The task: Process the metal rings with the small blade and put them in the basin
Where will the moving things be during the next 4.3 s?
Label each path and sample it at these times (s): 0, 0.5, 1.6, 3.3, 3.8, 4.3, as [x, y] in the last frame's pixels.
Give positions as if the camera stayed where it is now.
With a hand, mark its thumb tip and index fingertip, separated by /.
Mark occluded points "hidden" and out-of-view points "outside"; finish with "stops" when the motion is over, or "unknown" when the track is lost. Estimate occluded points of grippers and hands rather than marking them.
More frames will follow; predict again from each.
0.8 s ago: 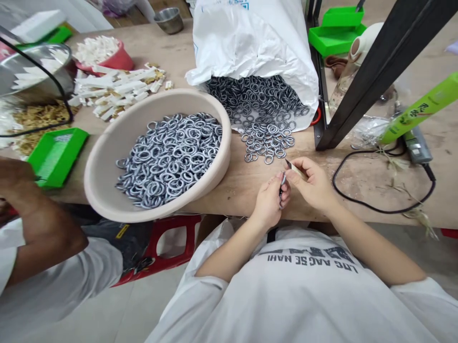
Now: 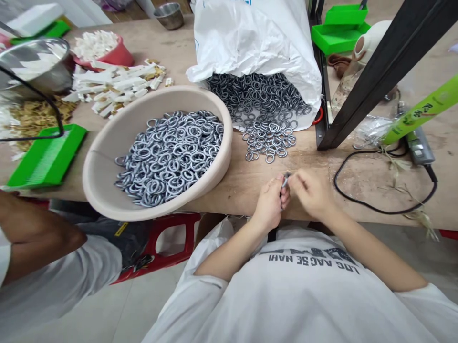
small cream-handled knife: [292, 177] [276, 159] [294, 184] [311, 168] [313, 167] [299, 191]
handful of metal rings: [283, 188] [253, 191] [284, 194] hidden hidden hidden
metal ring: hidden hidden hidden [306, 166] [310, 170] [284, 207]
left hand: [288, 176]/[286, 194] [255, 173]/[260, 171] [292, 173]/[290, 189] unknown
right hand: [293, 175]/[299, 186] [271, 162]/[272, 163] [293, 186]/[304, 195] [307, 169]/[307, 173] [310, 174]/[308, 175] [295, 210]/[295, 201]

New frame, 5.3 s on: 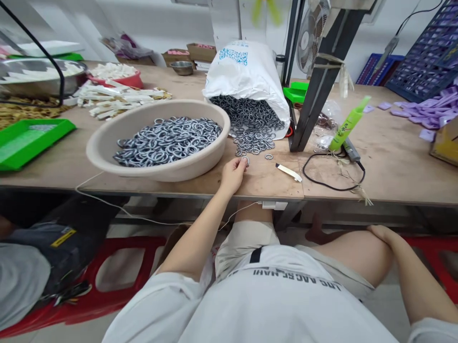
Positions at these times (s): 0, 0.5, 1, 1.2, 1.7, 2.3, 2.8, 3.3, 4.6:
small cream-handled knife: [289, 171] [289, 171] [289, 171] [289, 171] [289, 171] [287, 171] [277, 165] [275, 166] [271, 155]
metal ring: [246, 162] [248, 162] [247, 165] [249, 165] [247, 166] [252, 161] [259, 167] [267, 163] [258, 167]
left hand: [246, 158]/[247, 166] [249, 160]/[250, 168] [249, 163]/[250, 170] [249, 164]/[250, 172] [248, 165]/[249, 173] [252, 160]/[254, 169] [259, 165]/[260, 173] [267, 158]/[267, 172] [259, 160]/[262, 162]
right hand: [369, 208]/[370, 205] [360, 219]/[366, 224] [337, 224]/[341, 225] [357, 209]/[364, 216] [344, 202]/[346, 205] [293, 179]/[291, 171] [267, 161]/[267, 161] [268, 164]/[267, 165] [268, 155]/[269, 151]

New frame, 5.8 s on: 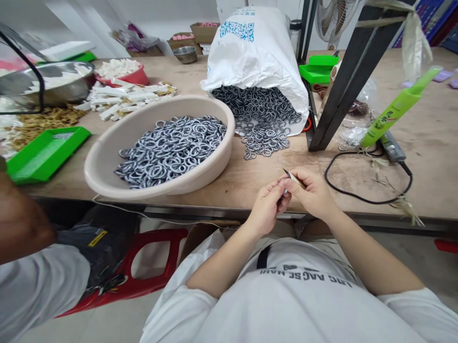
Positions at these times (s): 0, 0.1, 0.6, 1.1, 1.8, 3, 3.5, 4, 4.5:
small cream-handled knife: [294, 178] [293, 182] [291, 193] [292, 197] [276, 139] [296, 177] [294, 191] [295, 175] [289, 166]
metal ring: [286, 191] [283, 188] [283, 188] [284, 191] [273, 195] hidden hidden hidden hidden
small cluster of metal rings: hidden hidden hidden hidden [267, 140] [286, 154] stops
metal ring: hidden hidden hidden hidden hidden [279, 180] [282, 191] [297, 221] [260, 198]
left hand: [288, 180]/[285, 195] [285, 181]/[284, 195] [282, 183]/[281, 199] [282, 185]/[281, 200] [272, 190]/[280, 195] [283, 178]/[281, 187] [282, 185]/[282, 200] [292, 211]/[286, 224] [264, 183]/[271, 186]
right hand: [283, 183]/[281, 185] [281, 187]/[280, 184] [286, 199]/[295, 208] [286, 204]/[292, 211] [268, 142]/[270, 148] [283, 179]/[287, 187] [288, 194]/[291, 200] [294, 177]/[299, 191] [278, 169]/[283, 175]

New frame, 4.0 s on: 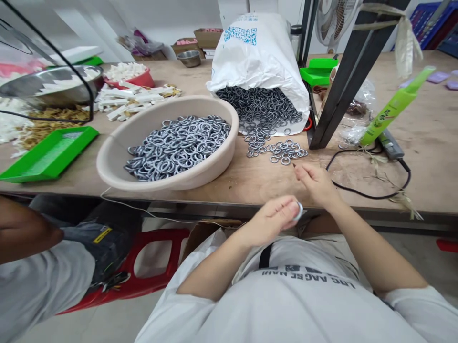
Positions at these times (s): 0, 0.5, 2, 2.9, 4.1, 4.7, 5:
small cream-handled knife: [297, 169] [291, 161] [275, 159] [296, 173] [298, 158] [308, 173] [303, 182]
metal ring: [298, 210] [263, 191] hidden hidden hidden hidden hidden
metal ring: hidden [283, 163] [279, 192] hidden hidden hidden hidden
metal ring: hidden hidden hidden hidden [288, 157] [292, 177] [293, 180]
left hand: [294, 200]/[288, 214] [267, 177]/[273, 180] [278, 186]/[279, 195] [282, 176]/[284, 191] [230, 143]/[229, 135] [295, 173]/[297, 188] [293, 176]/[292, 192]
right hand: [295, 171]/[301, 185] [280, 165]/[284, 171] [270, 160]/[276, 159] [289, 172]/[286, 177] [286, 160]/[289, 168] [298, 171]/[292, 171] [301, 184]/[295, 193]

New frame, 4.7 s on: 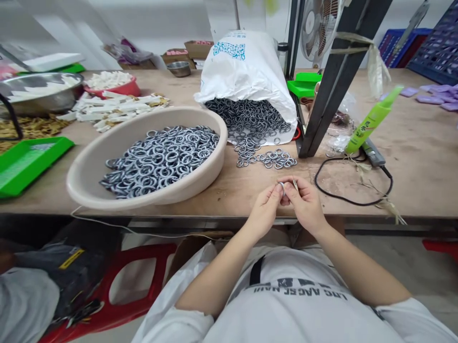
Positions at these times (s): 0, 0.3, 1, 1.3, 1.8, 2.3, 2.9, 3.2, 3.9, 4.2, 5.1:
small cream-handled knife: [296, 185] [292, 194] [299, 168] [282, 163] [293, 175] [292, 185] [283, 200] [284, 198] [281, 165] [289, 174] [287, 183]
metal ring: [281, 189] [282, 192] [261, 189] hidden hidden hidden hidden hidden hidden hidden hidden
metal ring: hidden hidden hidden hidden [282, 182] [280, 195] [279, 193] [280, 193] hidden hidden hidden
metal ring: hidden hidden hidden hidden hidden hidden hidden hidden hidden [279, 177] [272, 192]
left hand: [284, 185]/[286, 200] [282, 188]/[282, 204] [260, 187]/[265, 199] [170, 154]/[170, 151] [274, 185]/[272, 188] [282, 188]/[282, 200] [274, 185]/[276, 206] [280, 188]/[274, 205] [169, 158]/[166, 155] [259, 179]/[260, 175] [280, 192]/[276, 197]
right hand: [286, 183]/[281, 183] [290, 197]/[285, 205] [291, 169]/[292, 174] [281, 166]/[281, 162] [283, 175]/[281, 179] [279, 192]/[276, 189] [282, 202]/[287, 208] [282, 202]/[286, 210] [279, 169]/[283, 166] [280, 175]/[281, 180] [275, 183]/[281, 192]

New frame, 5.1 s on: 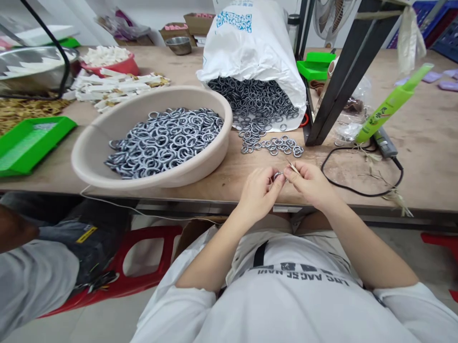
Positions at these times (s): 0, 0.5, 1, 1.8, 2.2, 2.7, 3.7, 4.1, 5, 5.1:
small cream-handled knife: [294, 169] [293, 169] [287, 181] [298, 167] [286, 150] [292, 179] [287, 171] [298, 152] [296, 181] [299, 170]
metal ring: [278, 177] [280, 181] [281, 185] [284, 189] hidden hidden hidden hidden hidden hidden
metal ring: hidden hidden hidden hidden hidden [281, 176] [283, 198] hidden hidden hidden
metal ring: hidden hidden hidden hidden hidden [295, 152] [295, 152] [291, 162] [285, 183] [287, 189]
left hand: [286, 177]/[281, 183] [280, 169]/[279, 192] [282, 172]/[279, 196] [281, 177]/[279, 198] [173, 130]/[170, 125] [279, 171]/[283, 181] [282, 184]/[280, 203] [187, 139]/[181, 117] [281, 175]/[283, 194] [283, 177]/[284, 196]
right hand: [281, 168]/[287, 178] [289, 175]/[287, 180] [285, 184]/[289, 196] [297, 169]/[304, 184] [283, 154]/[287, 150] [281, 182]/[283, 183] [285, 174]/[296, 188] [294, 155]/[298, 154] [281, 186]/[281, 178] [291, 176]/[288, 181]

